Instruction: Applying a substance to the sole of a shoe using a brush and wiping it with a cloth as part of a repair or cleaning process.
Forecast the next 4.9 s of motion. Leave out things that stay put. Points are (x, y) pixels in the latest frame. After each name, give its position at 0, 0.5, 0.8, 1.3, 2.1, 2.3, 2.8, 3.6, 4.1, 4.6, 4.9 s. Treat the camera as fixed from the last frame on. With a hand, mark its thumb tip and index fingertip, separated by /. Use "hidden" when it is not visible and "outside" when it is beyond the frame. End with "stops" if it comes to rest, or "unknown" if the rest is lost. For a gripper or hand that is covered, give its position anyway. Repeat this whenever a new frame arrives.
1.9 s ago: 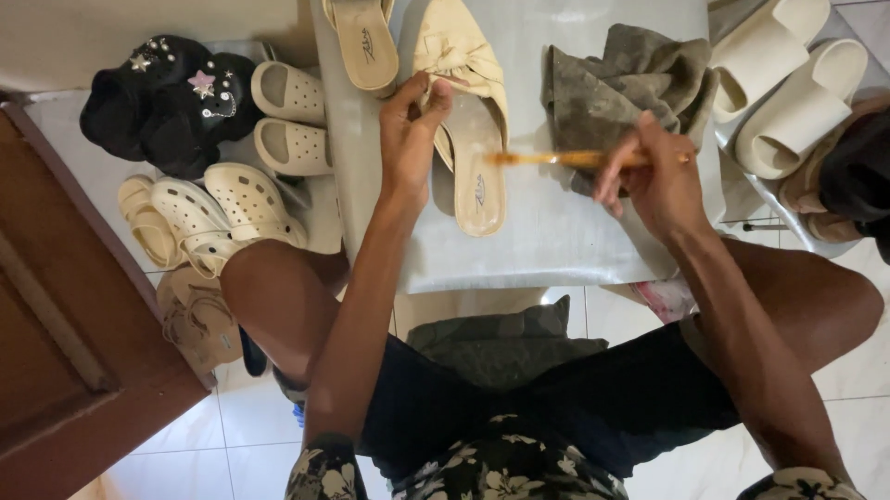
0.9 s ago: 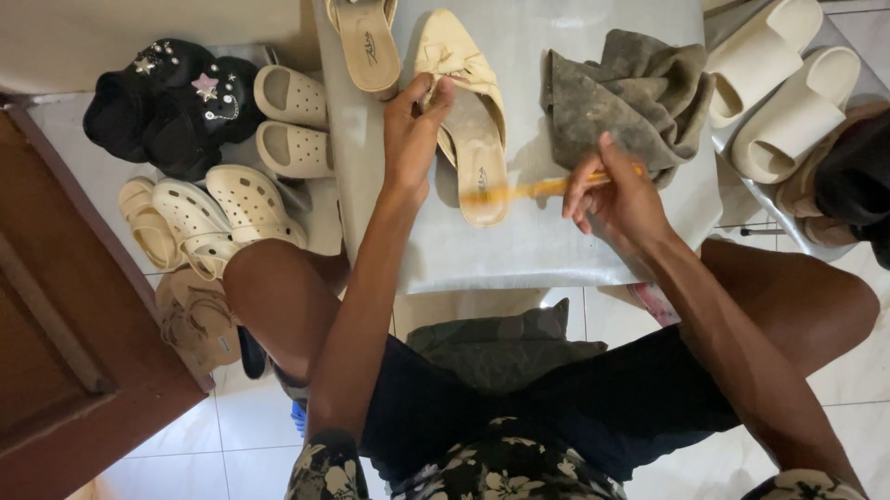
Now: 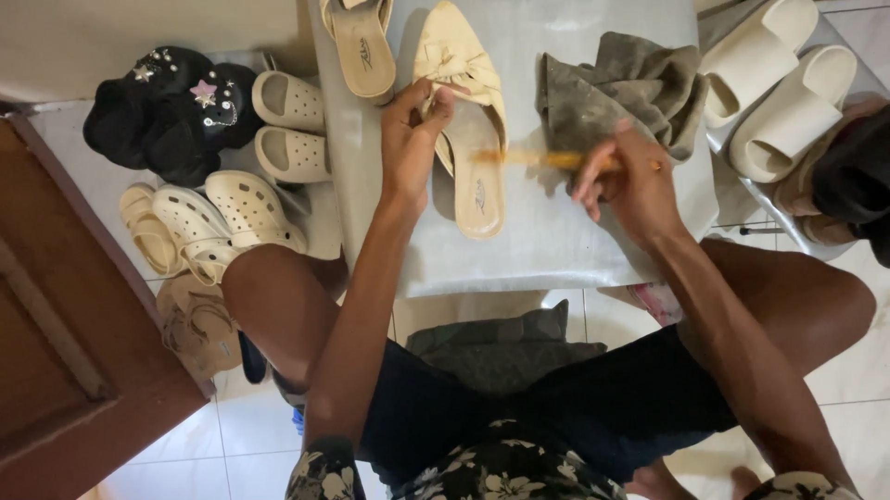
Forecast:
orange toothbrush: (565, 161) (548, 152) (547, 159) (545, 150) (548, 161) (549, 163) (557, 167) (581, 145) (557, 183) (554, 203) (552, 186)
left hand: (448, 85)/(426, 121) (455, 95)/(450, 122) (442, 91)/(451, 109) (438, 92)/(452, 104) (440, 95)/(451, 107) (435, 90)/(452, 102) (436, 91)/(453, 105) (440, 92)/(454, 102) (439, 93)/(447, 111) (438, 94)/(452, 104) (439, 90)/(453, 102)
right hand: (619, 121)/(585, 185) (603, 122)/(567, 178) (598, 126)/(569, 181) (607, 118)/(562, 169) (600, 123)/(564, 183) (600, 129)/(564, 182) (610, 123)/(574, 182) (643, 102)/(599, 159) (596, 128)/(576, 191) (577, 143)/(569, 210) (585, 130)/(572, 199)

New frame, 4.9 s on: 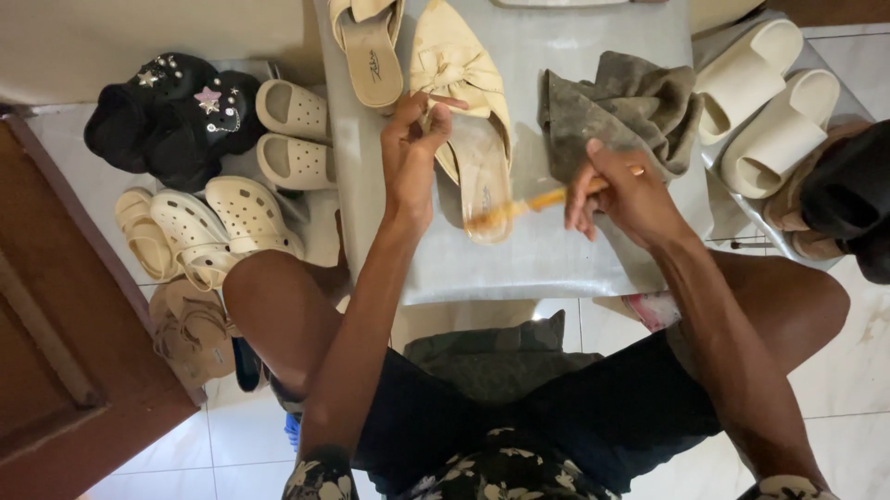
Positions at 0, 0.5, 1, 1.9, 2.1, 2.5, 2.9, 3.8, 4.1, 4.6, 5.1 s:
orange toothbrush: (555, 197) (585, 177) (730, 23) outside outside outside stops
gray-green cloth: (619, 119) (619, 119) (619, 119) (619, 119) (619, 119) (616, 123) (628, 131) (514, 200) (548, 194) stops
left hand: (448, 102)/(461, 114) (447, 101)/(462, 112) (447, 99)/(463, 107) (450, 103)/(464, 113) (450, 102)/(466, 111) (454, 101)/(470, 113) (450, 107)/(464, 120) (453, 110)/(457, 102) (473, 123)/(477, 114) (489, 134)/(496, 125) (478, 108)/(470, 115)
right hand: (588, 144)/(575, 210) (624, 122)/(608, 189) (748, 33)/(732, 50) outside outside (649, 97)/(676, 61) (678, 75)/(695, 69) (512, 173)/(530, 217) (487, 189)/(457, 164) (471, 167)/(463, 143) (489, 181)/(480, 163)

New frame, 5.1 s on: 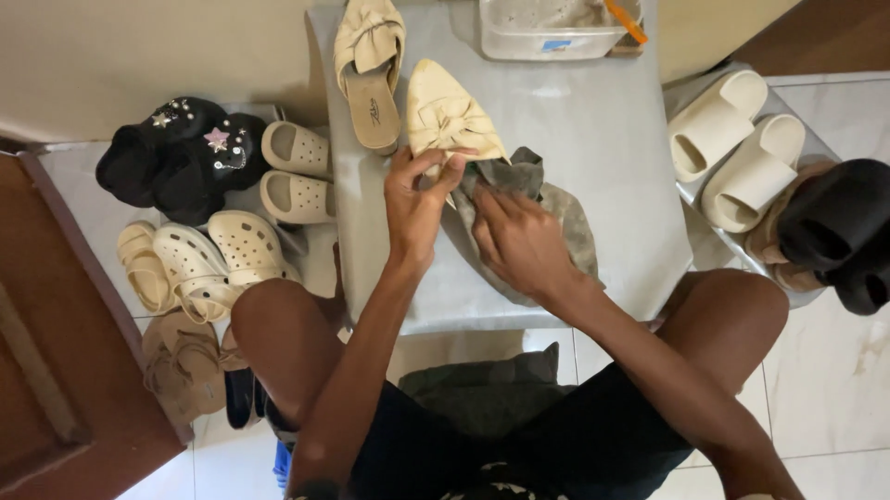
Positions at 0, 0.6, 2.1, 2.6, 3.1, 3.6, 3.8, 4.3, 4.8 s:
cream pointed mule with bow: (463, 156) (453, 151) (469, 155) (473, 148) (474, 163) (486, 175) (490, 174) (478, 169) (488, 180)
gray-green cloth: (535, 226) (529, 215) (529, 213) (528, 218) (536, 217) (559, 227) (556, 235) (549, 219) (559, 251)
left hand: (472, 150)/(464, 157) (462, 151)/(460, 151) (472, 142)/(451, 102) (474, 149)/(461, 109) (471, 154)/(454, 116) (470, 149)/(462, 120) (476, 150)/(468, 119) (464, 157)/(457, 125) (468, 150)/(464, 118)
right hand: (483, 216)/(474, 200) (459, 200)/(460, 206) (488, 225)/(492, 211) (467, 194)/(451, 177) (480, 221)/(468, 208) (518, 298)/(503, 281) (550, 293)/(543, 290) (485, 256)/(472, 220) (521, 318)/(506, 309)

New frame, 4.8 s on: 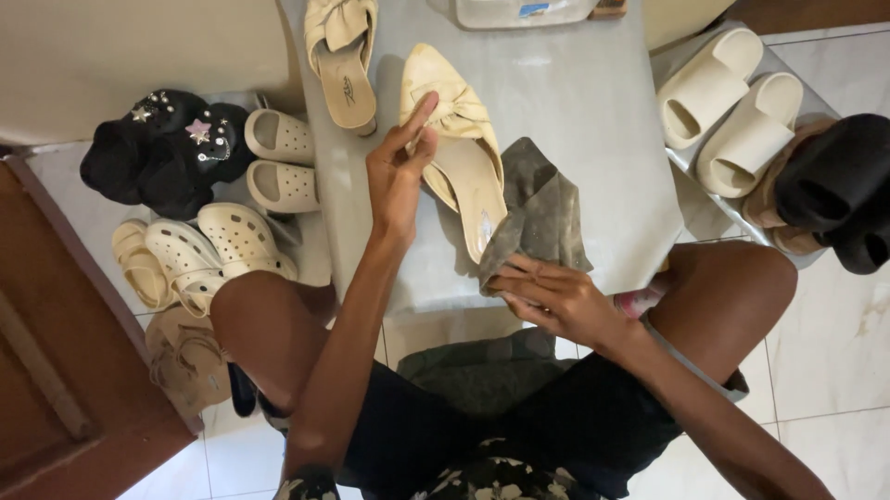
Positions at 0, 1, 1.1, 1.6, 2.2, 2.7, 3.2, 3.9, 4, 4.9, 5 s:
cream pointed mule with bow: (462, 153) (463, 143) (456, 141) (460, 137) (474, 128) (481, 132) (477, 128) (476, 144) (475, 147) (440, 169) (441, 170)
gray-green cloth: (537, 222) (607, 201) (597, 192) (588, 176) stops
left hand: (438, 122)/(433, 89) (426, 123)/(384, 75) (423, 125)/(383, 79) (408, 110)/(423, 86) (406, 126)/(408, 95) (394, 118)/(410, 164) (432, 137)/(456, 136) (382, 123)/(414, 146) (411, 151)/(419, 126) (387, 116)/(440, 116) (388, 116)/(439, 114)
right hand: (504, 292)/(488, 284) (552, 171)/(533, 158) (579, 140)/(568, 126) (455, 202)/(472, 117) (469, 183)/(486, 109) (472, 191)/(494, 107) (469, 190)/(497, 103) (472, 203)/(482, 129) (470, 201)/(480, 126) (597, 43)/outside (584, 19)/outside

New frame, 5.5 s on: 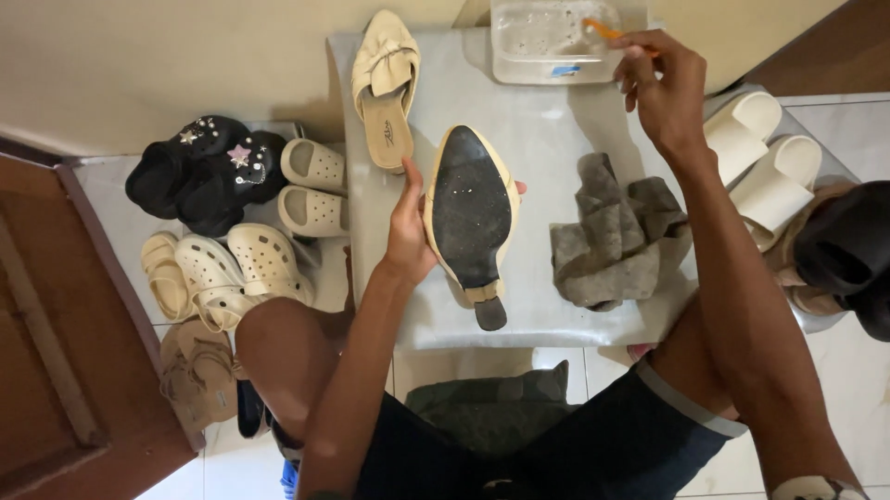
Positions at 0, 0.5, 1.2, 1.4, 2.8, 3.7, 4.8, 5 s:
orange toothbrush: (626, 40) (656, 20) (638, 52) (627, 54) (572, 147) (565, 172) (556, 174) (562, 163)
left hand: (408, 159)/(501, 165) (410, 155)/(500, 160) (415, 157)/(499, 163) (428, 158)/(500, 163) (438, 153)/(479, 163) (450, 152)/(485, 171) (449, 153)/(496, 170) (451, 161)/(503, 167)
right hand: (628, 39)/(610, 48) (694, 20)/(661, 14) (670, 32)/(642, 66) (672, 37)/(629, 63) (688, 112)/(620, 166) (661, 139)/(594, 199) (644, 155)/(589, 214) (657, 148)/(597, 203)

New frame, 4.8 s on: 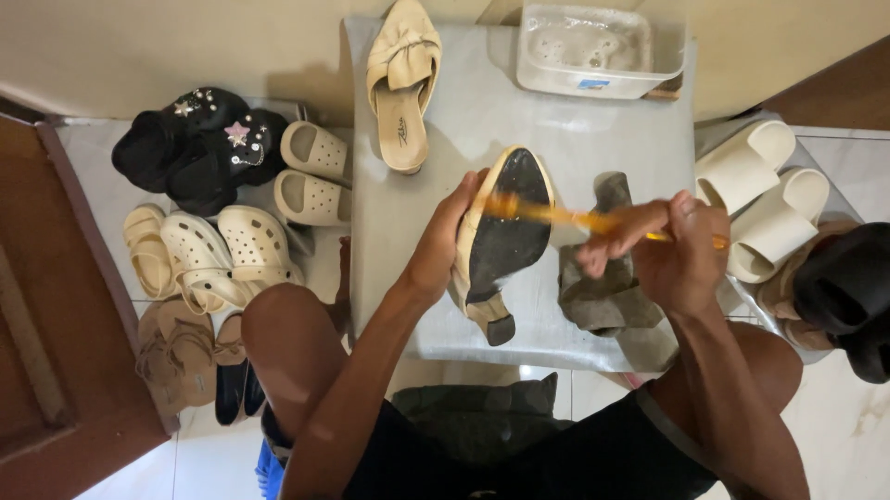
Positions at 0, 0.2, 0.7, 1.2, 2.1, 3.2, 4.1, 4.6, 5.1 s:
cream pointed mule with bow: (503, 239) (501, 243) (500, 248) (501, 254) (499, 257) (497, 255) stops
orange toothbrush: (601, 222) (611, 212) (613, 231) (628, 205) (624, 206) (615, 217) (600, 216) (620, 199) (619, 194)
left hand: (472, 171)/(519, 193) (472, 179)/(525, 189) (474, 185)/(501, 222) (476, 186)/(501, 229) (485, 181)/(510, 223) (476, 184)/(500, 217) stops
right hand: (683, 197)/(615, 251) (699, 192)/(626, 241) (701, 192)/(630, 261) (746, 187)/(649, 241) (745, 173)/(652, 240) (713, 168)/(644, 242) (697, 178)/(626, 244) (715, 162)/(641, 221) (720, 154)/(643, 213)

